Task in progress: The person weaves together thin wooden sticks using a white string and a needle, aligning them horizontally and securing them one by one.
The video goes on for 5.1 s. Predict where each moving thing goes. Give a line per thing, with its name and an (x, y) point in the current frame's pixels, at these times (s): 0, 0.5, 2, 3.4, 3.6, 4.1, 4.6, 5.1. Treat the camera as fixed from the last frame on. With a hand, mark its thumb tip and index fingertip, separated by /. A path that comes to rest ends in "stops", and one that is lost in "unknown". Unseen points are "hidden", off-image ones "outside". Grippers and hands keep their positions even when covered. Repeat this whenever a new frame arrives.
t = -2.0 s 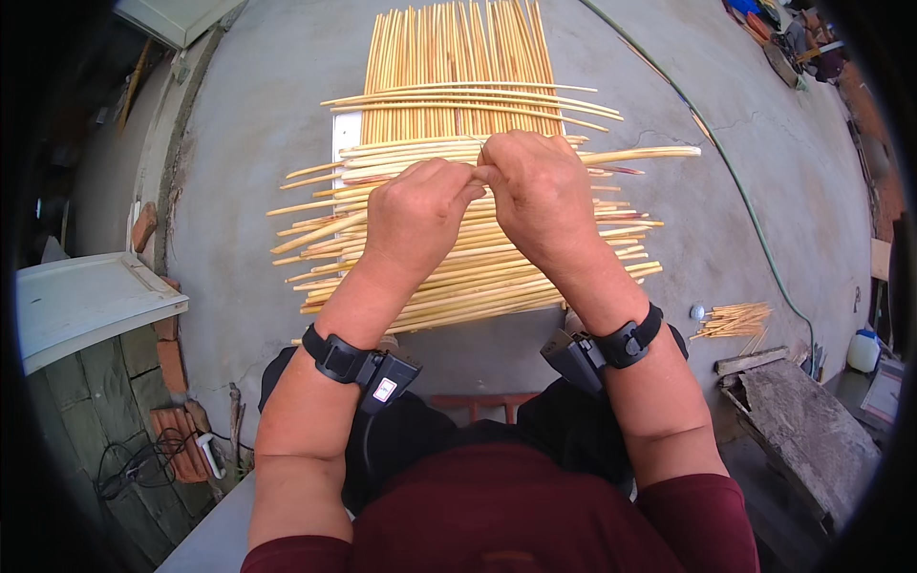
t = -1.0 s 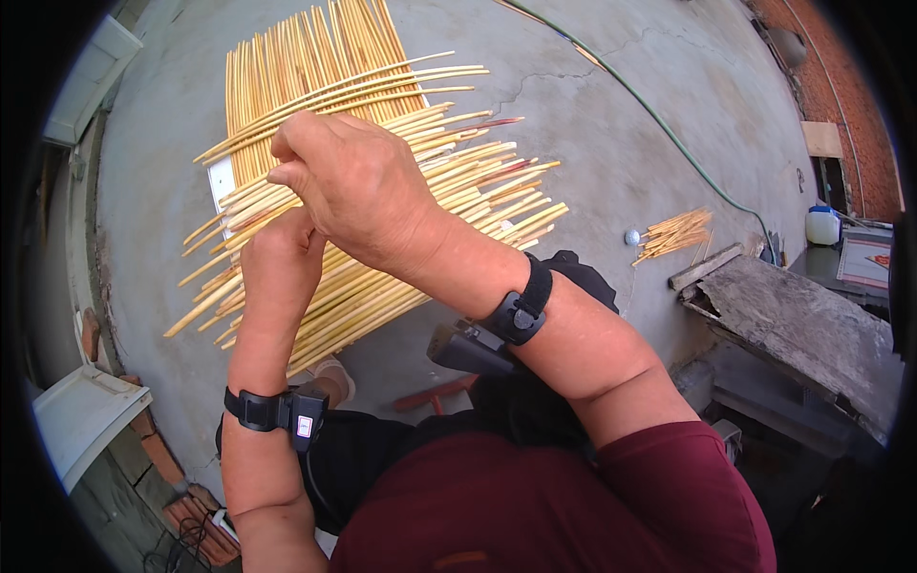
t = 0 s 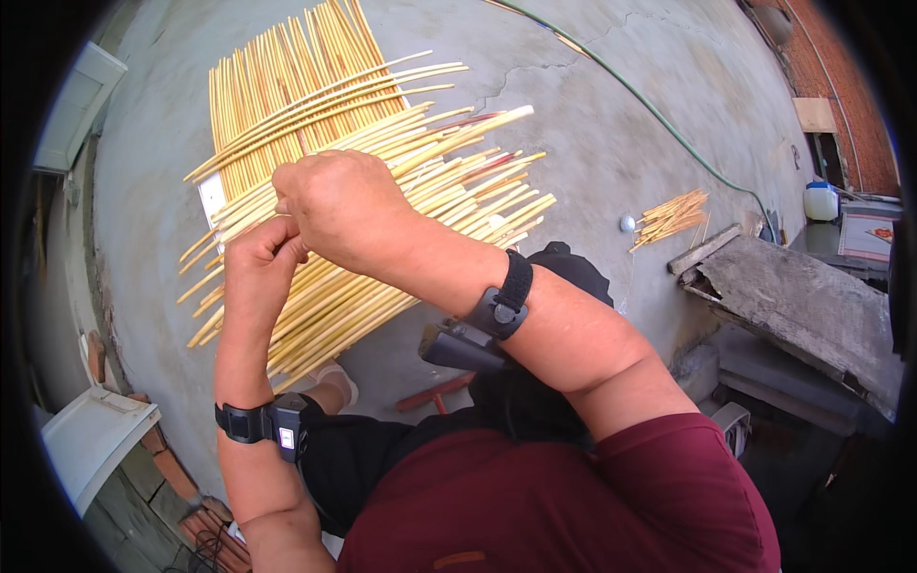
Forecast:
long pale wooden stick: (304, 218) (311, 204) (288, 229) (295, 167) (292, 160) (292, 159) (296, 160) (303, 158)
metal sewing needle: hidden (296, 187) (299, 155) (319, 227) (310, 354) (362, 182) hidden hidden
white string: hidden hidden (276, 164) (281, 226) (287, 222) (324, 153) (416, 170) (399, 169)
left hand: (307, 240)/(305, 229) (311, 215)/(306, 209) (293, 214)/(277, 208) (286, 170)/(285, 164) (285, 164)/(284, 159) (286, 163)/(286, 158) (287, 166)/(285, 159) (297, 162)/(296, 158)
right hand: (291, 222)/(301, 205) (306, 202)/(318, 197) (296, 187)/(293, 185) (342, 209)/(337, 234) (325, 335)/(325, 355) (355, 221)/(351, 230) (321, 175)/(326, 157) (306, 169)/(311, 185)

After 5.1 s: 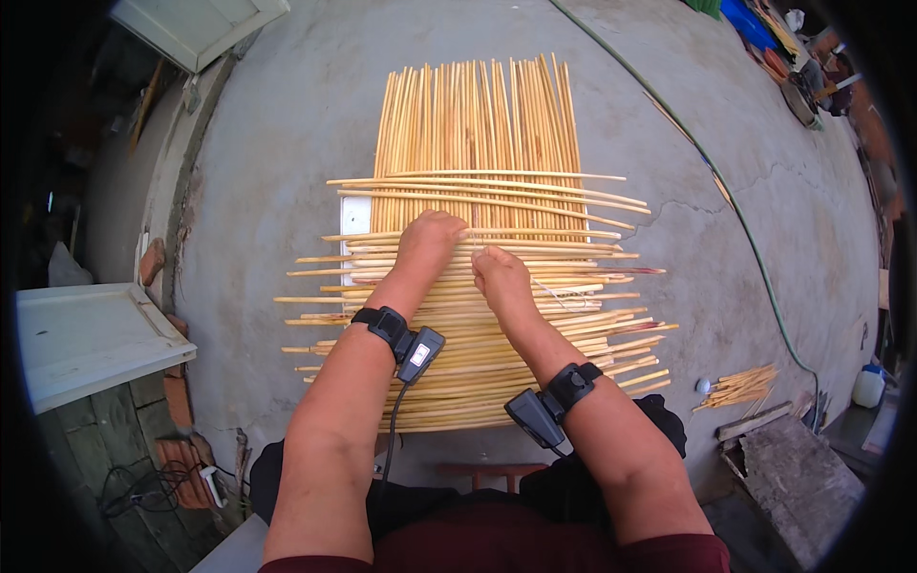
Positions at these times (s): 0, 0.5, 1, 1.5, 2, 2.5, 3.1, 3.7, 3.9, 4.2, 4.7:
metal sewing needle: hidden hidden (491, 294) (447, 357) (381, 447) (393, 444) (388, 434) (397, 478) (404, 481) (413, 487) (414, 528)
white string: (562, 299) (559, 298) (575, 305) (575, 328) (603, 338) (634, 331) (625, 317) (620, 348) (624, 359) (628, 361) (606, 397)
large pile of thin wooden sticks: (473, 332) (473, 332) (473, 332) (473, 332) (473, 332) (473, 332) (473, 332) (478, 317) (476, 315) (470, 317) (481, 295)
left hand: (461, 235)/(461, 229) (461, 239)/(461, 228) (477, 269)/(459, 228) (477, 266)/(468, 227) (458, 259)/(451, 224) (457, 209)/(450, 170) (456, 180)/(445, 146) (447, 253)/(444, 223) (446, 252)/(441, 225) (444, 253)/(434, 234) (444, 224)/(435, 204)
right hand: (473, 252)/(472, 270) (482, 270)/(480, 284) (496, 306)/(496, 294) (471, 412)/(433, 383) (441, 455)/(441, 447) (434, 443)/(444, 431) (431, 433)/(432, 421) (439, 473)/(447, 469) (448, 479)/(456, 475) (448, 483)/(451, 477) (452, 516)/(459, 513)

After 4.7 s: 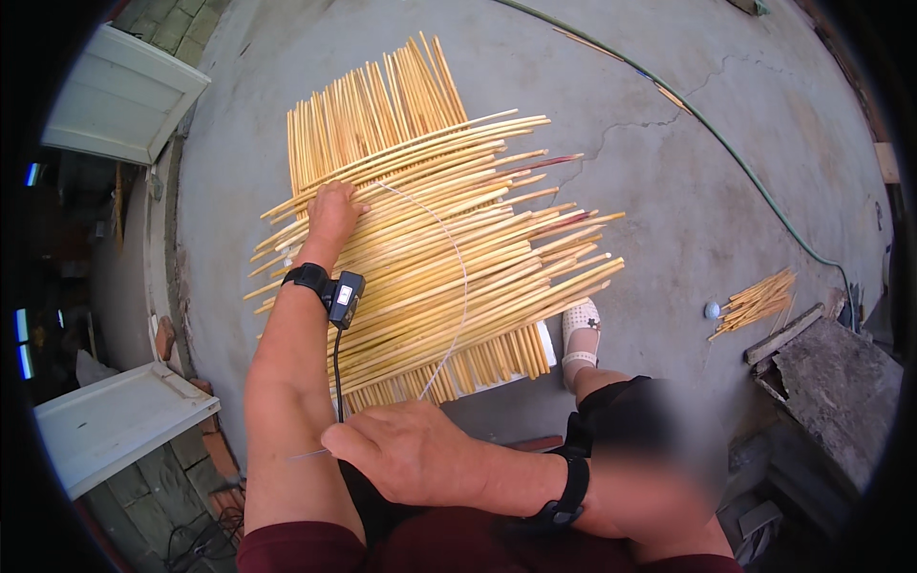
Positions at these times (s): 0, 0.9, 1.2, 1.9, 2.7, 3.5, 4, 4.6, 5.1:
metal sewing needle: (308, 456) (519, 178) hidden hidden hidden hidden hidden hidden hidden
white string: (466, 279) (451, 216) (475, 213) (509, 210) stops
large pile of thin wooden sticks: (427, 265) (412, 269) (412, 279) (421, 271) (429, 280) (422, 263) (424, 288) (427, 283) (431, 284)
left hand: (368, 210)/(355, 196) (399, 298)/(390, 286) (416, 364)/(415, 359) (426, 364)/(424, 347) (422, 373)/(426, 334) (411, 344)/(417, 312) (430, 398)/(433, 369) (450, 417)/(441, 370) (455, 416)/(444, 373)
right hand: (356, 451)/(351, 441) (528, 227)/(538, 219) (373, 239)/(368, 222) (472, 323)/(442, 295) (482, 363)/(448, 329) (470, 328)/(447, 301) (486, 385)/(459, 363) (497, 400)/(472, 361) (501, 402)/(480, 363)

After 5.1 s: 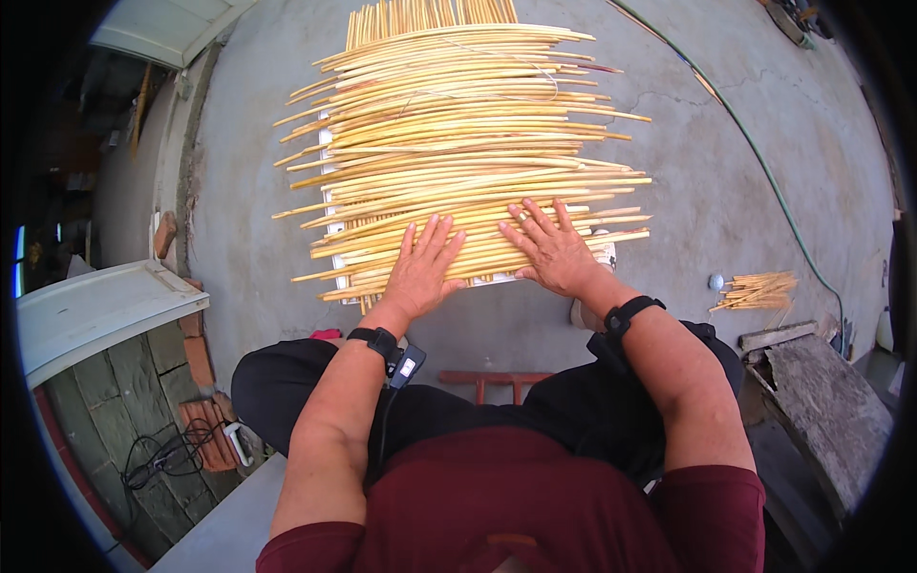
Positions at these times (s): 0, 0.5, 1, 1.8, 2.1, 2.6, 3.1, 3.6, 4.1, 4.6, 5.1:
large pile of thin wooden sticks: (458, 160) (459, 150) (459, 140) (456, 133) (454, 137) (456, 139) (446, 137) (460, 139) (462, 138) (454, 140) (453, 139)
left hand: (466, 286)/(463, 234) (449, 231)/(437, 187) (471, 121)/(456, 87) (464, 91)/(444, 65) (443, 136)/(425, 102) unknown
right hand: (516, 275)/(502, 224) (507, 263)/(498, 212) (486, 275)/(470, 227) (484, 264)/(470, 218) (494, 233)/(484, 190) (508, 256)/(501, 210) (498, 257)/(491, 210) (472, 288)/(456, 243) (584, 278)/(588, 254) (503, 269)/(491, 232) (465, 272)/(453, 231)

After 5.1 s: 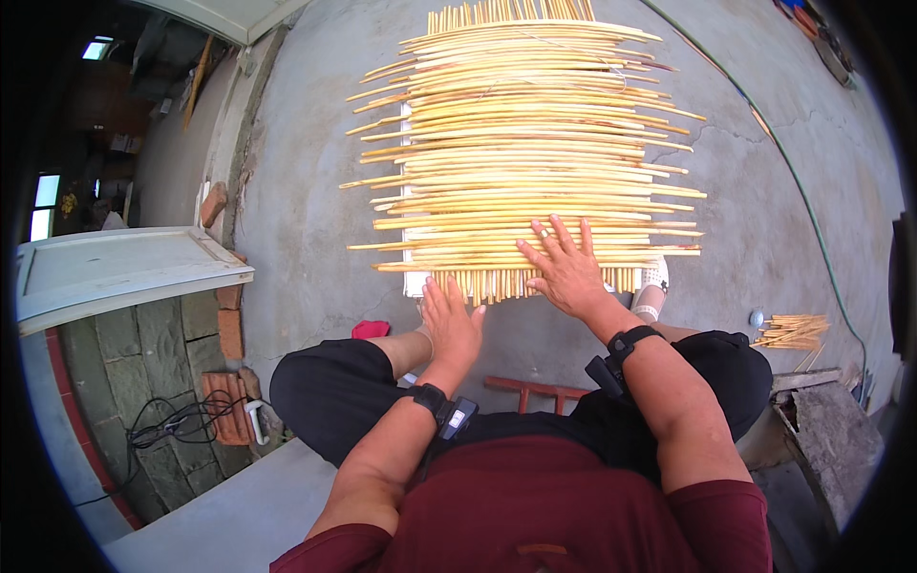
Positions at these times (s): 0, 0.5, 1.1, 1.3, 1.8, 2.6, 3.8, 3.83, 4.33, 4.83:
left hand: (479, 310)/(448, 279) (478, 316)/(447, 277) (542, 177)/(526, 138) (537, 174)/(521, 135) (538, 175)/(522, 137) (509, 72)/(489, 49) (521, 44)/(507, 26) (521, 44)/(506, 26) (514, 49)/(506, 31) (514, 49)/(508, 32)

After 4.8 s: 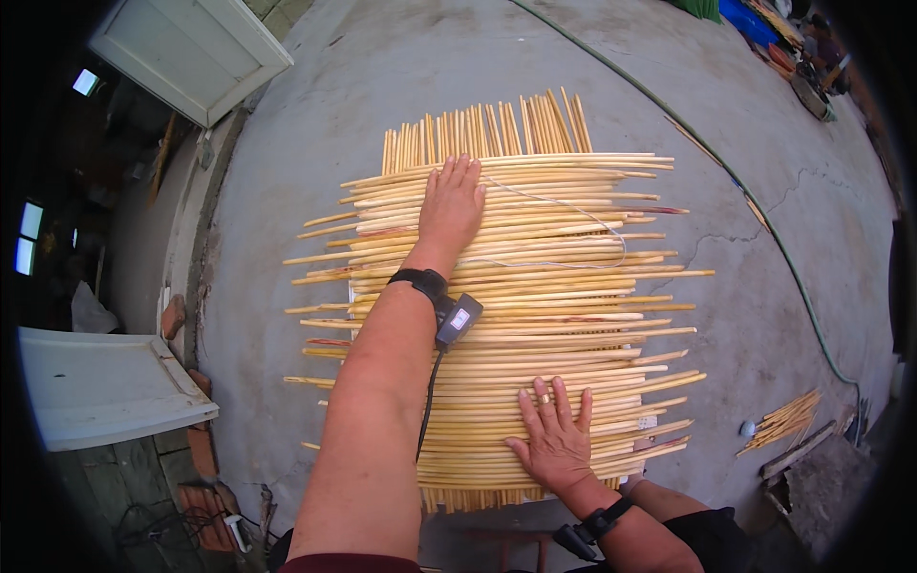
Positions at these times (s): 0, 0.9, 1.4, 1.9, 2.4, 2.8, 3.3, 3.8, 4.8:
left hand: (481, 188)/(474, 161) (432, 158)/(432, 152) (401, 160)/(401, 146) (497, 179)/(478, 150) (463, 177)/(446, 136) (409, 439)/(408, 392) (479, 367)/(450, 324) (476, 365)/(450, 325) (468, 362)/(445, 323)

